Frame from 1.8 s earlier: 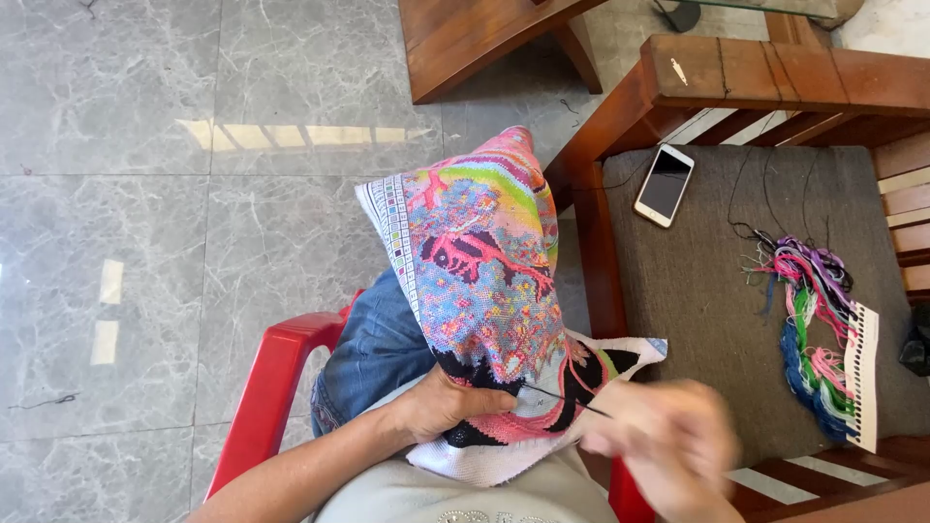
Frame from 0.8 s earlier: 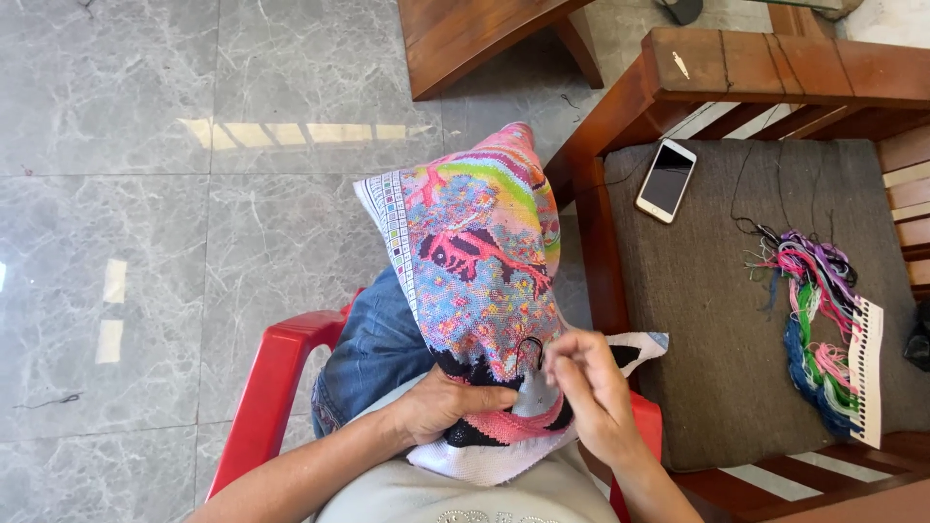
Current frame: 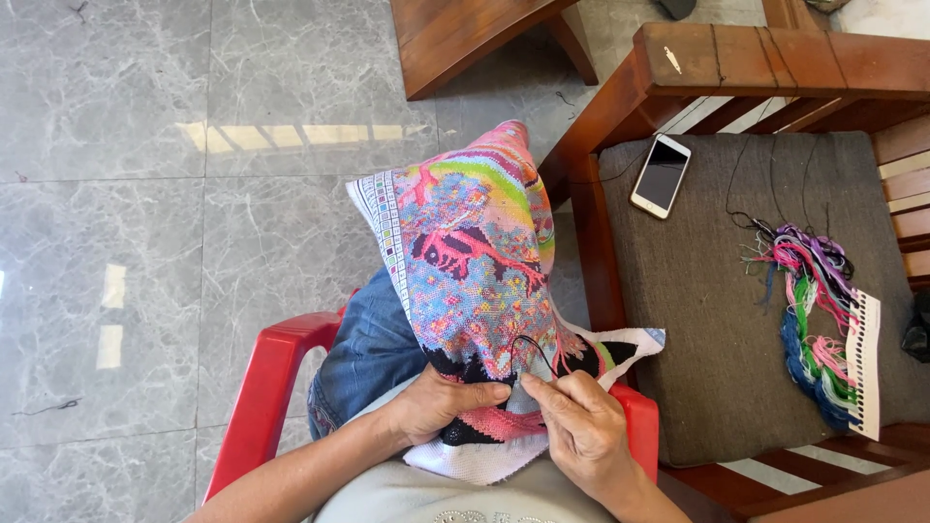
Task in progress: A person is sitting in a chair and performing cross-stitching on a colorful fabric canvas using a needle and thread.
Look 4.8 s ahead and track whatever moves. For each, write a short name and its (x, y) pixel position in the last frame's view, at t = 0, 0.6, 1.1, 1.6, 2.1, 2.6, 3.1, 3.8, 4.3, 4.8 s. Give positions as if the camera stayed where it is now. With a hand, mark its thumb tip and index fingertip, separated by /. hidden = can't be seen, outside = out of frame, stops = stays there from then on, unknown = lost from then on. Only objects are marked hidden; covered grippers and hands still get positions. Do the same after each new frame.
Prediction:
colorful cross-stitch canvas: (481, 293) (482, 293) (483, 293) (483, 294) (481, 295) (482, 297) (481, 284) (480, 274) stops
needle with black thread: (519, 379) (523, 380) (515, 378) (527, 377) (511, 381) (517, 386) (674, 379) (506, 335) stops
left hand: (509, 392)/(517, 362) (507, 385)/(516, 356) (506, 382)/(513, 351) (513, 395)/(520, 355) (516, 402)/(523, 360) (518, 406)/(519, 360) (509, 349)/(518, 311) (494, 349)/(501, 309) stops
right hand: (540, 393)/(530, 372) (538, 389)/(530, 380) (530, 386)/(523, 378) (537, 379)/(540, 386) (519, 396)/(515, 379) (519, 406)/(518, 394) (742, 390)/(762, 364) (524, 348)/(510, 335) stops

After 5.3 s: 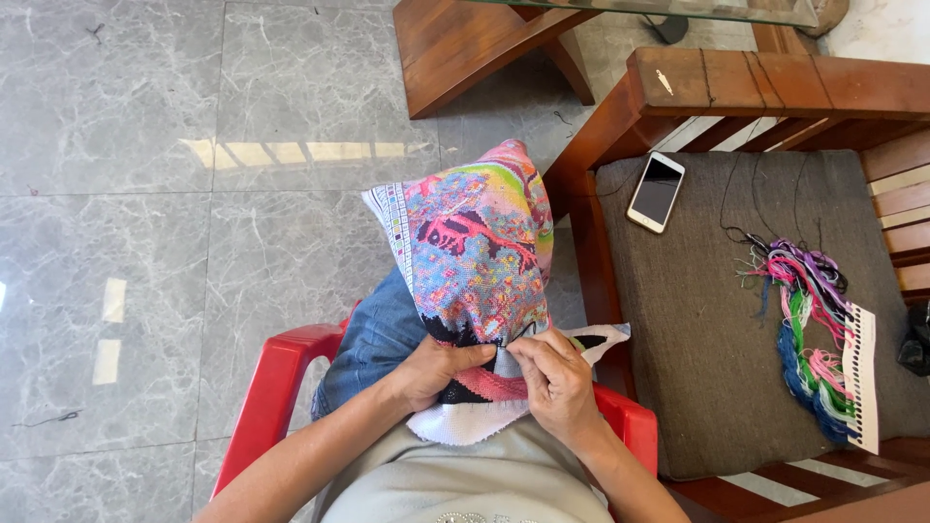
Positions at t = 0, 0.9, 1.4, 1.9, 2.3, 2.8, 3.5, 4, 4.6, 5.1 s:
needle with black thread: (504, 346) (497, 364) (520, 485) (524, 346) (516, 346) (514, 345) (508, 345) (515, 350) (500, 354) (578, 457)
left hand: (494, 351)/(500, 325) (509, 372)/(515, 328) (504, 369)/(513, 338) (503, 368)/(511, 333) (500, 368)/(508, 331) (501, 369)/(508, 332) (497, 352)/(503, 331) (500, 352)/(507, 328) (509, 369)/(504, 336) (503, 370)/(509, 336)
right hand: (517, 350)/(512, 349) (504, 365)/(502, 367) outside/(565, 522) (533, 359)/(528, 351) (531, 355)/(521, 346) (530, 355)/(520, 348) (520, 353)/(514, 347) (527, 352)/(525, 359) (504, 352)/(507, 350) (604, 499)/(625, 504)

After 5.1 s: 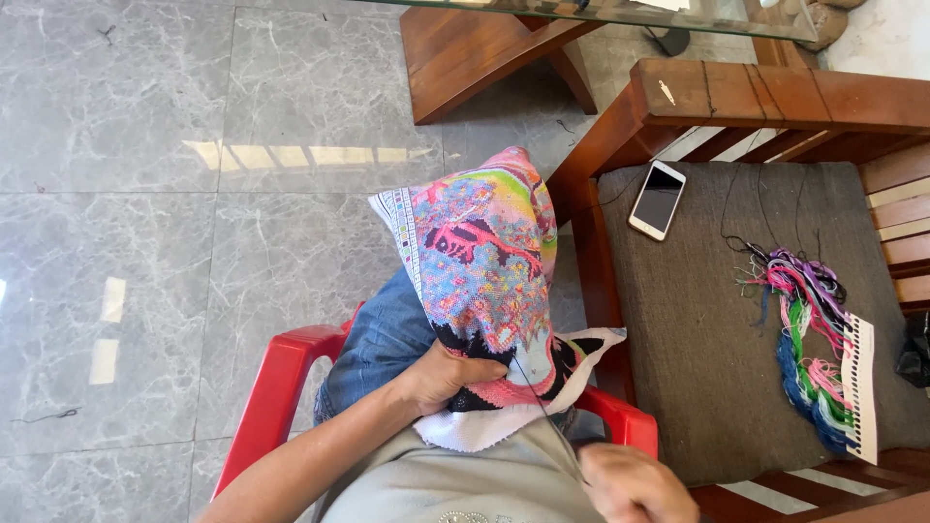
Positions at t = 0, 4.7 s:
left hand: (506, 373)/(512, 339) (508, 349)/(505, 315)

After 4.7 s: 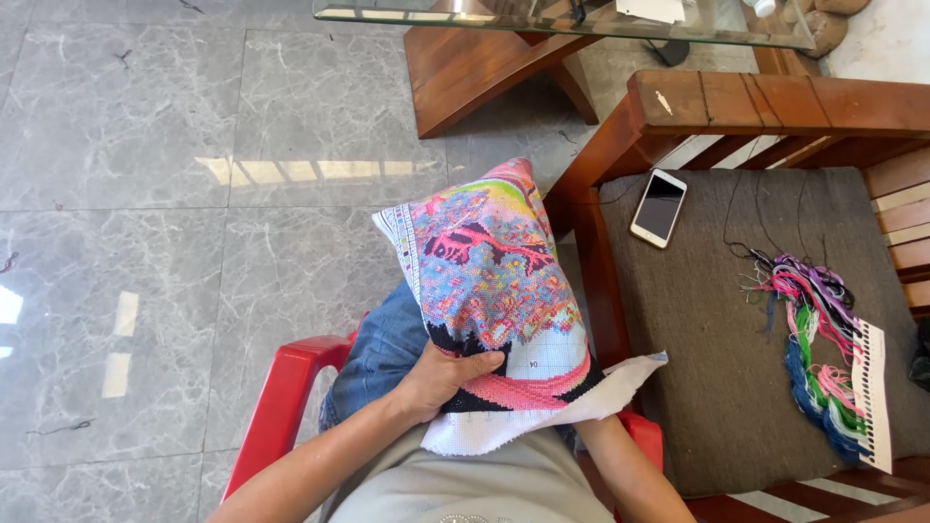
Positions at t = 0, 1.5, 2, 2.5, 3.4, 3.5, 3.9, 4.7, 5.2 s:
needle with black thread: hidden hidden hidden hidden (569, 430) (551, 379) (513, 359) stops
left hand: (509, 356)/(505, 322) (506, 356)/(507, 328) (507, 356)/(509, 329) (507, 357)/(509, 330) (505, 368)/(508, 329) (507, 368)/(510, 329) (507, 369)/(508, 339) (507, 374)/(515, 348) (506, 376)/(512, 351)

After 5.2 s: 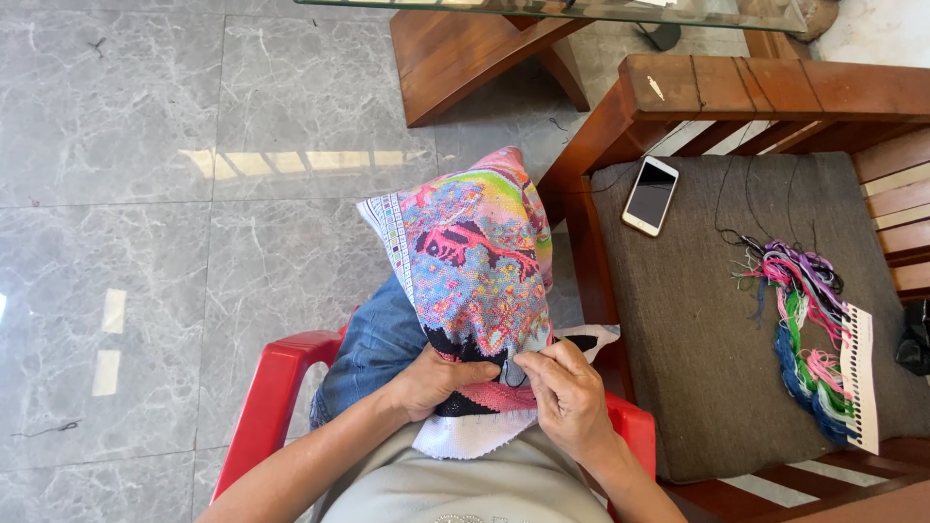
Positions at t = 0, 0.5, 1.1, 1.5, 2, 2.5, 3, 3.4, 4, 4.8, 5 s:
needle with black thread: (511, 357) (509, 357) (505, 356) (504, 357) (507, 358) (502, 363) (488, 337) (526, 273) (509, 359) stops
right hand: (527, 365)/(517, 355) (530, 360)/(516, 355) (520, 365)/(511, 356) (519, 362)/(510, 357) (517, 361)/(516, 357) (508, 365)/(508, 355) (504, 314)/(498, 331) (549, 272)/(535, 274) (523, 367)/(514, 358) stops

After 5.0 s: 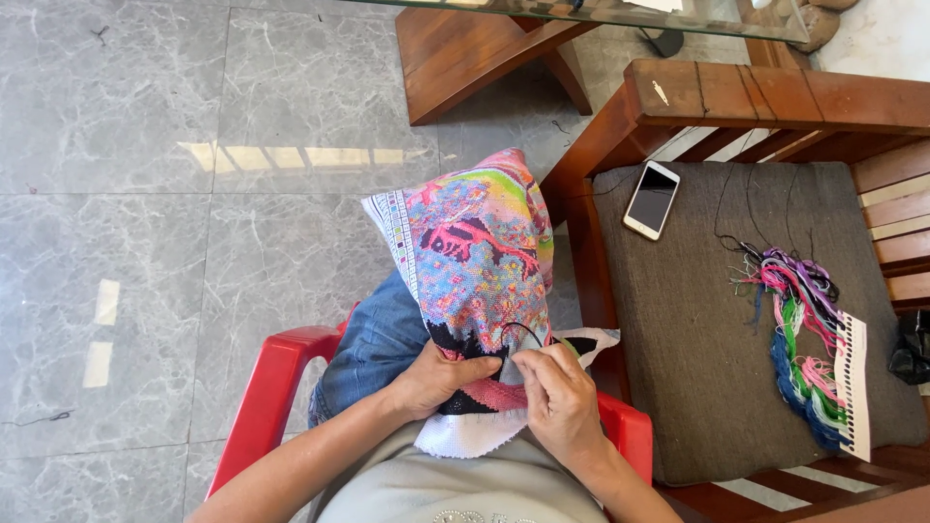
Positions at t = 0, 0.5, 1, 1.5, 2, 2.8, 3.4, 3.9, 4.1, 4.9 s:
needle with black thread: (510, 356) (508, 356) (515, 355) (503, 363) (480, 436) (456, 457) (521, 365) stops
left hand: (501, 363)/(504, 342) (498, 357)/(506, 333) (503, 360)/(510, 336) (513, 380)/(514, 340) (506, 380)/(512, 345) (509, 361)/(515, 327) (506, 368)/(512, 340) stops
right hand: (525, 363)/(517, 357) (523, 360)/(514, 358) (525, 359)/(525, 361) (508, 369)/(510, 359) (476, 467)/(474, 460) (453, 490)/(460, 492) (535, 373)/(528, 362) (531, 370)/(525, 359) (532, 369)/(525, 361) (534, 372)/(528, 367)

